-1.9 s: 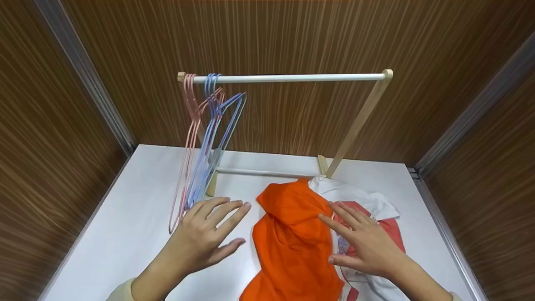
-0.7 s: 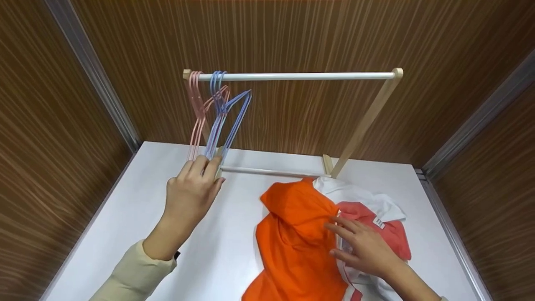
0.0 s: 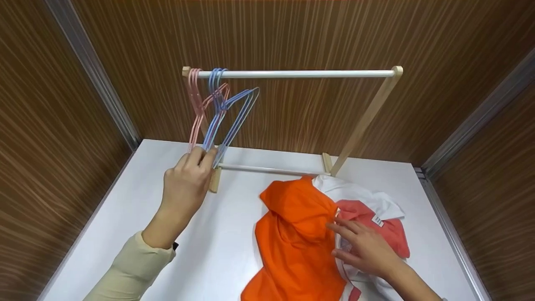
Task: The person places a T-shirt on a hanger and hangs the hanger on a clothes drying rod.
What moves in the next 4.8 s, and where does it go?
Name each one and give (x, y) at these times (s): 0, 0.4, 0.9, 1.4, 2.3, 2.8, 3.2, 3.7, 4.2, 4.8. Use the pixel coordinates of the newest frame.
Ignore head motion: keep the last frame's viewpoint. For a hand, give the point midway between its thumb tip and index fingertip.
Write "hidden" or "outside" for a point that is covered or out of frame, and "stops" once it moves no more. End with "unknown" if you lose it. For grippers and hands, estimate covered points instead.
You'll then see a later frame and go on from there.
blue wire hanger: (228, 130) (225, 131) (229, 129) (228, 130) (236, 134) (240, 137) (232, 138) (249, 146) (251, 129) (258, 194)
left hand: (218, 153) (212, 150) (208, 146) (210, 136) (215, 140) (224, 147) (232, 150) (241, 149) (247, 140) (245, 204)
right hand: (334, 238) (334, 236) (338, 236) (338, 237) (333, 222) (334, 215) (332, 213) (332, 209) (325, 202) (320, 196)

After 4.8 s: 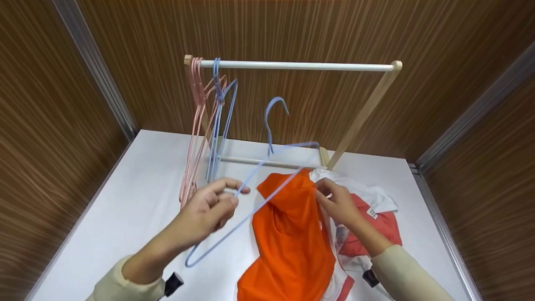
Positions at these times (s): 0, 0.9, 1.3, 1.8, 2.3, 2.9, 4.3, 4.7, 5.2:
orange T-shirt: (288, 237) (291, 236) (290, 238) (290, 238) (291, 237) (289, 234) (291, 228) (290, 223) (289, 222)
blue wire hanger: (262, 182) (268, 219) (272, 218) (272, 219) (274, 218) (292, 216) (293, 204) stops
left hand: (247, 193) (233, 246) (242, 246) (249, 248) (255, 240) (280, 252) (296, 226) (297, 216) (299, 211)
right hand: (317, 188) (312, 177) (313, 177) (314, 175) (314, 174) (314, 169) (311, 169) (305, 174) (305, 177)

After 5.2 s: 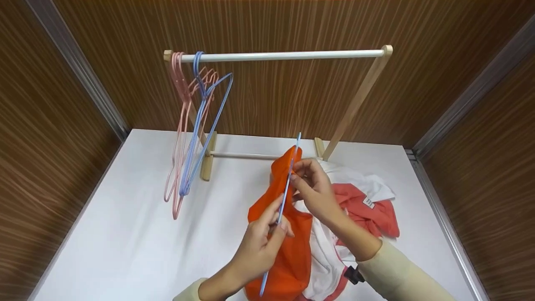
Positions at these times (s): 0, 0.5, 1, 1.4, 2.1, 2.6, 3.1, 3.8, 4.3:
blue wire hanger: (285, 196) (300, 212) (306, 209) (309, 210) (308, 211) (310, 210) (311, 206) (309, 198) (305, 194)
left hand: (290, 206) (295, 212) (297, 226) (300, 233) (299, 237) (296, 242) (296, 249) (297, 273) (292, 271)
right hand: (296, 171) (297, 177) (304, 173) (308, 168) (308, 168) (310, 168) (314, 164) (318, 157) (315, 157)

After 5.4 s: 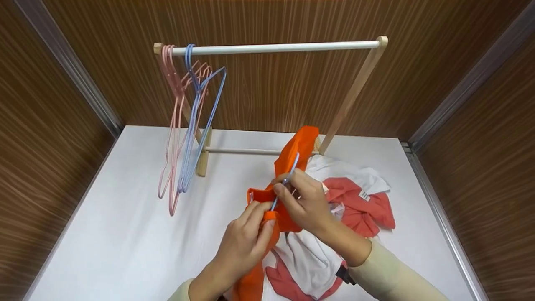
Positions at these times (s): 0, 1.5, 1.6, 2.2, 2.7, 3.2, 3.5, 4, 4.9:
orange T-shirt: (274, 205) (275, 204) (276, 203) (271, 206) (269, 209) (269, 208) (270, 203) (268, 200) (253, 191)
blue wire hanger: (283, 191) (275, 188) (277, 186) (284, 180) (283, 180) (281, 179) (277, 174) (274, 170) (245, 123)
left hand: (279, 211) (269, 211) (269, 210) (266, 222) (274, 227) (270, 217) (263, 213) unknown
right hand: (281, 182) (283, 170) (285, 169) (295, 155) (295, 153) (296, 154) (306, 139) (304, 131) (260, 105)

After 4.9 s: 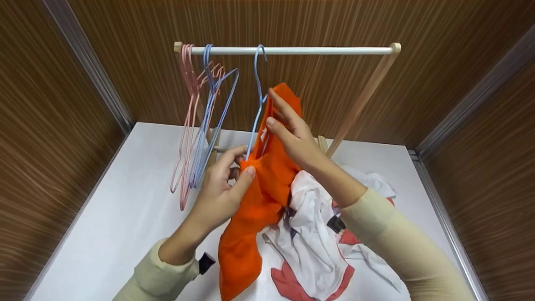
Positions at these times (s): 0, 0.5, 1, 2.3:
orange T-shirt: (264, 188) (259, 178) (254, 177) (249, 178)
blue wire hanger: (259, 121) (246, 101) (243, 102) (237, 109)
left hand: (259, 158) (253, 130) (248, 127) (242, 136)
right hand: (274, 105) (258, 85) (250, 89) (246, 97)

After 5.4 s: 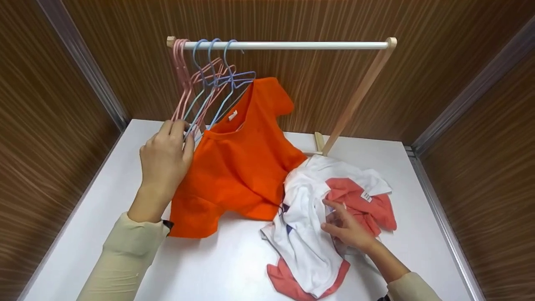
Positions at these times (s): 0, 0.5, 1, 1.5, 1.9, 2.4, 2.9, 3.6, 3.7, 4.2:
blue wire hanger: (211, 105) (207, 99) (189, 114) (148, 127) (151, 139) (223, 150) (239, 160) (245, 171) (247, 173) (256, 189)
left hand: (195, 130) (193, 126) (173, 150) (127, 185) (121, 204) (192, 203) (218, 203) (225, 211) (225, 213) (229, 223)
right hand: (328, 211) (328, 212) (326, 215) (326, 217) (330, 221) (333, 224) (290, 229) (290, 222) (298, 209) (311, 188)

